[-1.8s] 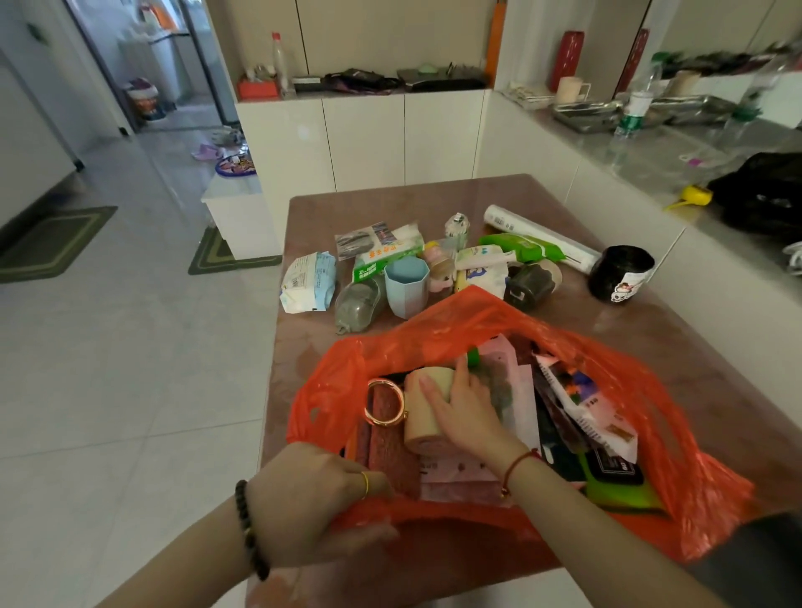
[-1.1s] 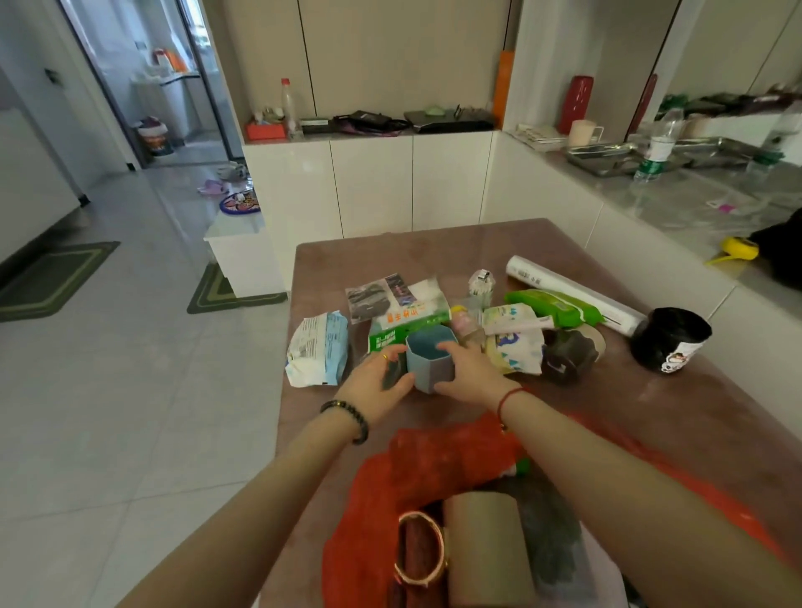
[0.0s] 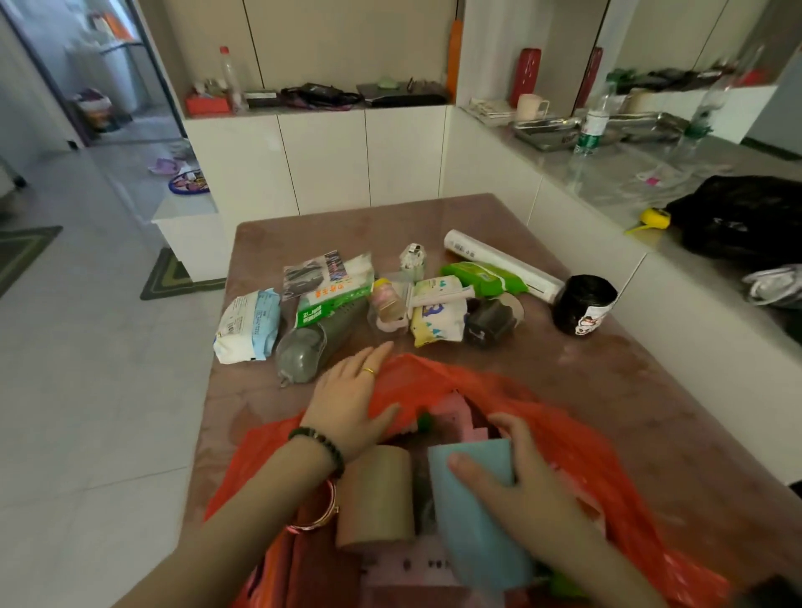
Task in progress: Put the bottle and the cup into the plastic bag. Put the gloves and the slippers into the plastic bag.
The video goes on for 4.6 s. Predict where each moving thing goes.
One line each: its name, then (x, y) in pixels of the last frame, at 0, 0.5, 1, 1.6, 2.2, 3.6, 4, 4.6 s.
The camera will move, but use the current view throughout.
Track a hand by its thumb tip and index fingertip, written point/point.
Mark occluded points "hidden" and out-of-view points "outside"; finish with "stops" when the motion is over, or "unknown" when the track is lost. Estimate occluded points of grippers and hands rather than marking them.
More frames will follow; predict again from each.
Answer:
red plastic bag: (451, 489) (448, 483) (418, 458) stops
light blue mug: (480, 511) (437, 478) stops
green and white pack of disposable gloves: (336, 291) (336, 291) (336, 291) (334, 289) (296, 245) (311, 302) (515, 423) (476, 597)
black slippers in clear packet: (313, 273) (313, 273) (313, 273) (313, 273) (313, 273) (356, 244) (587, 366) (527, 555)
left hand: (402, 400)/(392, 338) (395, 390)/(401, 395) (326, 334)/(336, 328) (256, 327)/(262, 319) (275, 250)/(300, 252) (286, 301)/(270, 256) (460, 398)/(458, 342) (490, 336)/(483, 340)
right hand: (447, 453)/(475, 408) (407, 480)/(454, 400) (395, 314)/(407, 283) (351, 281)/(353, 281) (318, 210)/(316, 210) (347, 257)/(370, 237) (578, 396)/(565, 367) outside/(497, 552)

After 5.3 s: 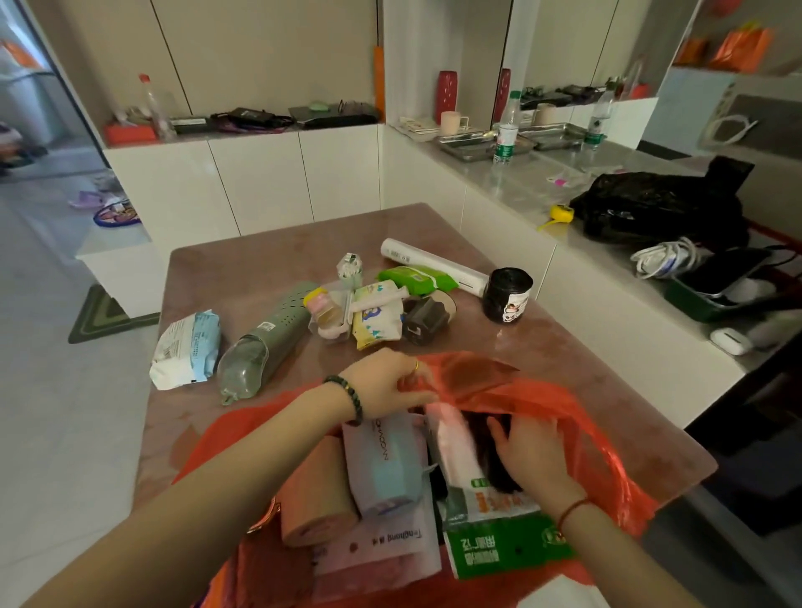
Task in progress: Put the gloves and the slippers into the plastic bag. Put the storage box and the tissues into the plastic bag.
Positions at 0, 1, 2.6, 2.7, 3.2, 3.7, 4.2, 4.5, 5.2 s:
red plastic bag: (420, 483) (384, 416) (386, 484) (388, 483) stops
green and white pack of disposable gloves: (489, 495) hidden (458, 461) stops
small jar with yellow lid: (322, 307) (322, 306) (263, 575) (268, 573) (291, 563) hidden hidden hidden (301, 574)
long green perforated storage box: (267, 342) (267, 342) (267, 342) (267, 342) (267, 342) (267, 342) (278, 322) (273, 326) (422, 326)
left hand: (439, 396)/(437, 391) (301, 286)/(297, 291) (223, 409)/(236, 386) (221, 416)/(240, 387) (245, 424)/(249, 395) (221, 343)/(226, 342) (278, 358)/(252, 320) (269, 335)/(241, 318) (323, 406)/(335, 311)
right hand: (488, 420)/(503, 412) (327, 318)/(327, 275) (280, 605)/outside outside (302, 606)/(280, 602) (251, 372)/(224, 354) (283, 341)/(309, 336) (283, 328)/(303, 327) (504, 331)/(456, 246)

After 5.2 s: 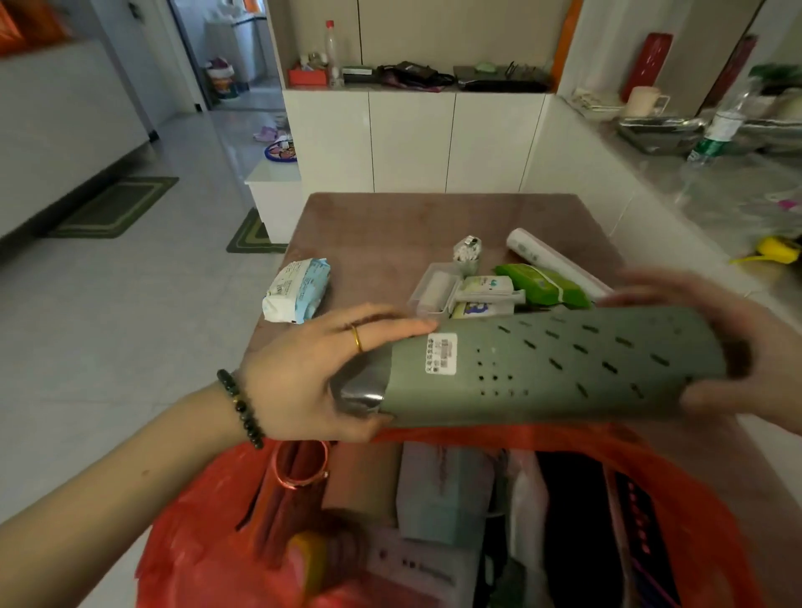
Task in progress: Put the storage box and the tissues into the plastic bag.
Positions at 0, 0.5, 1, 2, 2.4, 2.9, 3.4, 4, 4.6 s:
red plastic bag: (439, 520) (418, 510) (444, 460) (463, 454) (463, 454) (463, 454) (463, 454) (472, 498) (465, 460)
long green perforated storage box: (539, 366) (595, 435) (449, 443) (485, 399) stops
lint roller with clear cover: (437, 291) (437, 291) (437, 291) (437, 291) (438, 294) (447, 221) (390, 453) (359, 568) (347, 565)
left hand: (391, 419)/(435, 316) (345, 445)/(358, 343) (312, 338)/(339, 325) (353, 255)/(352, 278) (412, 270)/(413, 265) (393, 253)/(408, 243) outside/(298, 571) outside (312, 434)/(329, 429)
right hand: (664, 419)/(625, 275) (720, 545)/(702, 424) (544, 505)/(537, 415) (533, 267)/(524, 243) (479, 304)/(475, 288) (504, 257)/(499, 238) (506, 450)/(482, 415) (404, 489)/(385, 493) (396, 420)/(373, 423)

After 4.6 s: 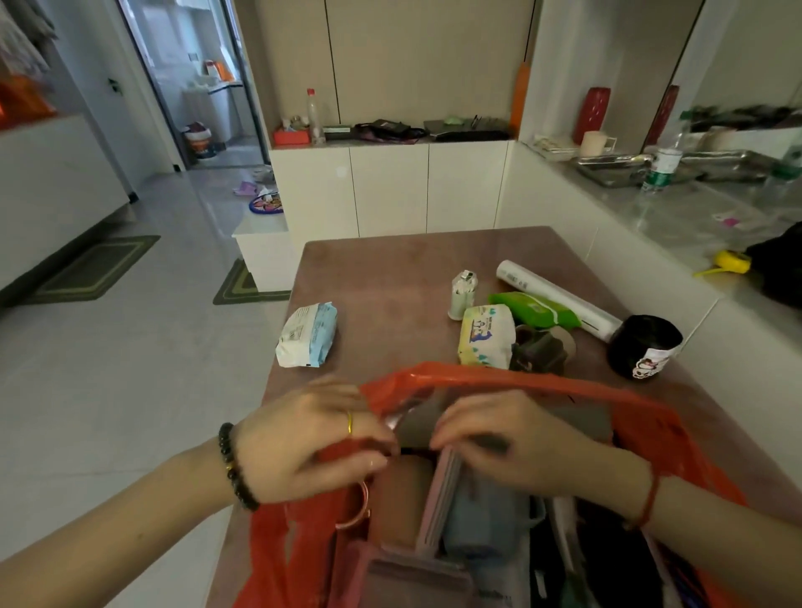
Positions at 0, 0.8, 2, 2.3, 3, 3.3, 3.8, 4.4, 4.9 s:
red plastic bag: (489, 489) (489, 489) (433, 505) (448, 501) (477, 447) (477, 447) (477, 447) (477, 529) (500, 511)
blue and white tissue pack: (307, 335) (313, 334) (571, 521) (531, 480) (558, 502) stops
yellow and white baby wipes pack: (486, 336) (486, 336) (486, 336) (486, 336) (486, 336) (486, 334) (469, 296) (517, 458) (336, 480)
left hand: (387, 453)/(394, 450) (330, 340)/(298, 315) (483, 371)/(464, 363) (485, 370)/(473, 362) (461, 297)/(459, 297) (434, 307)/(438, 307) (438, 277)/(438, 295) (391, 444)/(374, 364) (338, 410)/(350, 407)
right hand: (447, 439)/(425, 444) (360, 301)/(368, 313) (583, 501)/(563, 489) (555, 437)/(546, 433) (519, 310)/(523, 320) (487, 347)/(501, 353) (483, 294)/(485, 292) (507, 453)/(490, 398) (322, 465)/(333, 432)

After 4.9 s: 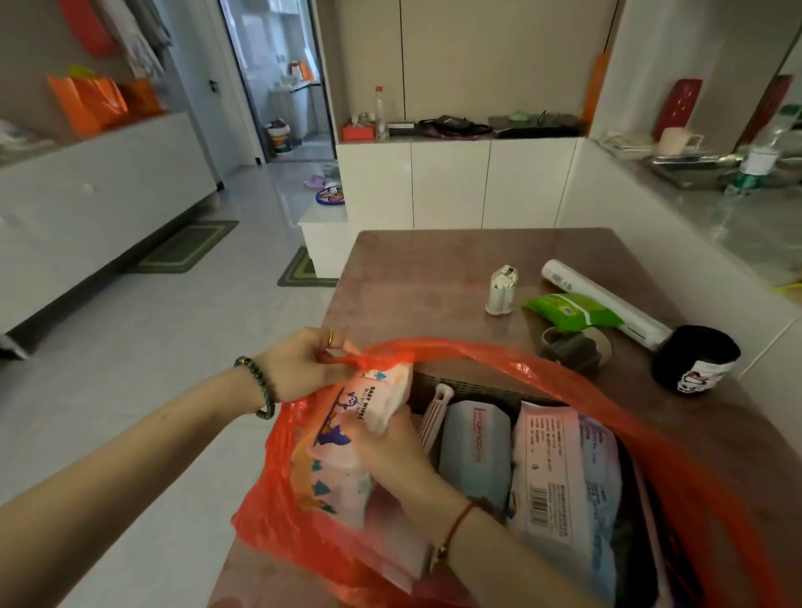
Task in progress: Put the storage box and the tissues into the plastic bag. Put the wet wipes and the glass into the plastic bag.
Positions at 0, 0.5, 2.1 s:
red plastic bag: (489, 476) (458, 396) (546, 497)
yellow and white baby wipes pack: (351, 432) (371, 433) (371, 433)
green wet wipes pack: (573, 311) (573, 311) (537, 343)
left hand: (356, 369)/(367, 368) (425, 255)/(427, 263) (558, 278)/(574, 282)
right hand: (338, 415)/(354, 392) (466, 328)/(457, 352) (656, 533)/(667, 449)

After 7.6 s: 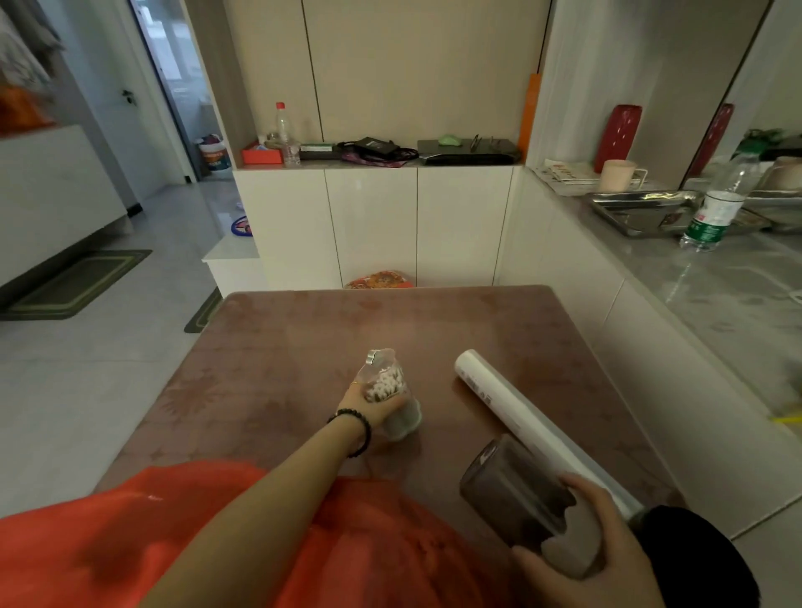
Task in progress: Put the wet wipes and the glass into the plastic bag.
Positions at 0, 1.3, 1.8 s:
red plastic bag: (251, 539) (251, 539) outside
pale green cotton swab container: (390, 394) hidden outside
dark translucent container with beige lid: (530, 504) outside hidden
right hand: (502, 559)/(551, 477) outside outside

